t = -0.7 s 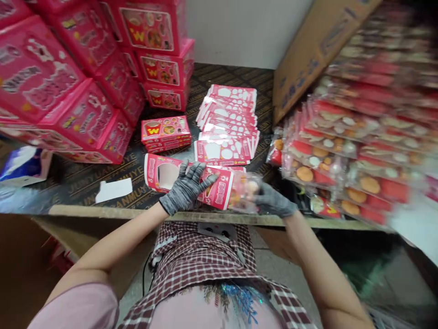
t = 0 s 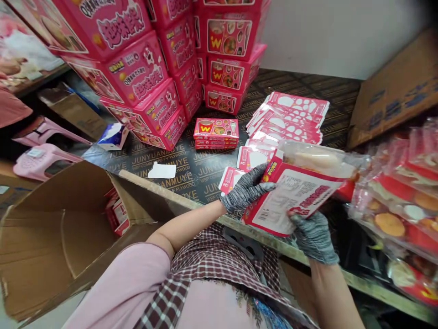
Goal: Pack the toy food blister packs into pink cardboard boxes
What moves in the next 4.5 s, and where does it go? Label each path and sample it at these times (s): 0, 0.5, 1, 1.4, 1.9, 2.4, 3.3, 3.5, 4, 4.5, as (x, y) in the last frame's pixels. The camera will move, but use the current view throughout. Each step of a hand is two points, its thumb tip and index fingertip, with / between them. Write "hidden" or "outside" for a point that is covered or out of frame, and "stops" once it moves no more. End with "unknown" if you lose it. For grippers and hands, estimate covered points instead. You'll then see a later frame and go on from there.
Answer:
pink cardboard toy box: (291, 196) (285, 205) (285, 209) (294, 211) (291, 214) (294, 215) (311, 219) (310, 218) (318, 223) (323, 224)
toy food blister pack: (316, 162) (302, 178) (287, 194) hidden hidden hidden hidden hidden hidden hidden
left hand: (278, 192)/(279, 167) (259, 209)/(258, 202) unknown

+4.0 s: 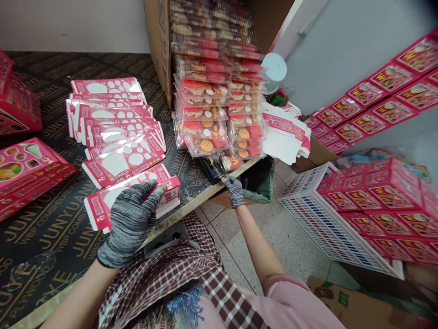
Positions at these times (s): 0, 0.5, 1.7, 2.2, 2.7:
pink cardboard toy box: (165, 196) (163, 196) (149, 196) (153, 199) (144, 202)
left hand: (153, 198)/(164, 186) (151, 199)/(157, 185) (104, 201)/(76, 183) (126, 214)/(118, 207) outside
right hand: (221, 176)/(223, 180) (211, 183)/(201, 186) (182, 182)/(177, 179) unknown

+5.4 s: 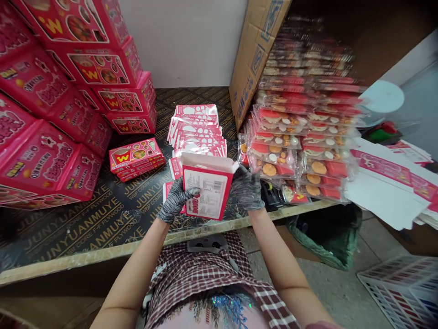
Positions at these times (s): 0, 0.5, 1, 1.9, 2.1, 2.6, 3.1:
pink cardboard toy box: (207, 188) (214, 197) (211, 201) (218, 208) (224, 205) (229, 203) (228, 200)
right hand: (247, 165)/(225, 171) (230, 177)/(221, 175) unknown

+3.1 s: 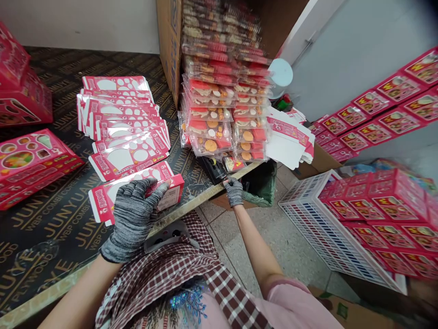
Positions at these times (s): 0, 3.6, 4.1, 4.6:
pink cardboard toy box: (168, 193) (1, 158) stops
large brown carton of blister packs: (220, 46) (228, 19) (214, 23) (216, 19)
left hand: (154, 195)/(165, 184) (172, 36)/(165, 16) unknown

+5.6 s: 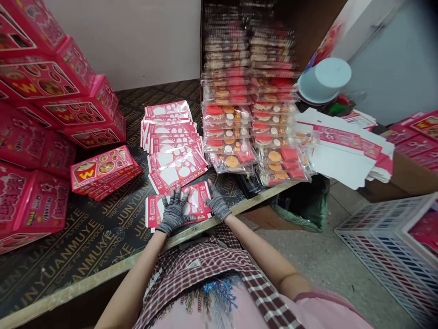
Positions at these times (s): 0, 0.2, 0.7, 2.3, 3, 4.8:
pink cardboard toy box: (180, 207) (184, 206) (171, 204) (144, 217) (156, 217) (188, 202)
toy food blister pack: (235, 160) (235, 160) (232, 157) (197, 203) (207, 214) hidden
left hand: (195, 216)/(186, 191) (195, 227)/(192, 191) (190, 212)/(180, 183) (164, 227)/(152, 196) (181, 232)/(184, 205) (171, 186)/(172, 185)
right hand: (201, 197)/(202, 178) (203, 196)/(203, 176) (214, 167)/(210, 163) (197, 200)/(192, 188) (204, 211)/(193, 190) (204, 180)/(197, 179)

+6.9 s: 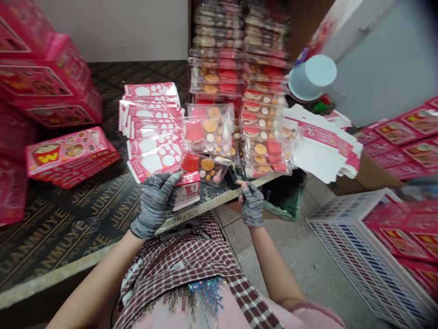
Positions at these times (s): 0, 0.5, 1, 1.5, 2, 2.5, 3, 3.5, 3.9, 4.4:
pink cardboard toy box: (185, 190) (182, 190) (169, 188) (170, 194) (165, 190) (167, 198) (170, 198) (182, 196) (188, 190) (188, 189)
left hand: (176, 187)/(181, 174) (173, 194)/(181, 183) (135, 182)/(113, 163) unknown
right hand: (240, 182)/(233, 185) (193, 191)/(178, 194) (184, 208)/(166, 223) (182, 164)/(179, 163) (181, 166)/(178, 163) (176, 177)/(176, 179) (178, 180)/(181, 182) (191, 194)/(186, 185) (243, 177)/(243, 177) (244, 180)/(245, 183)

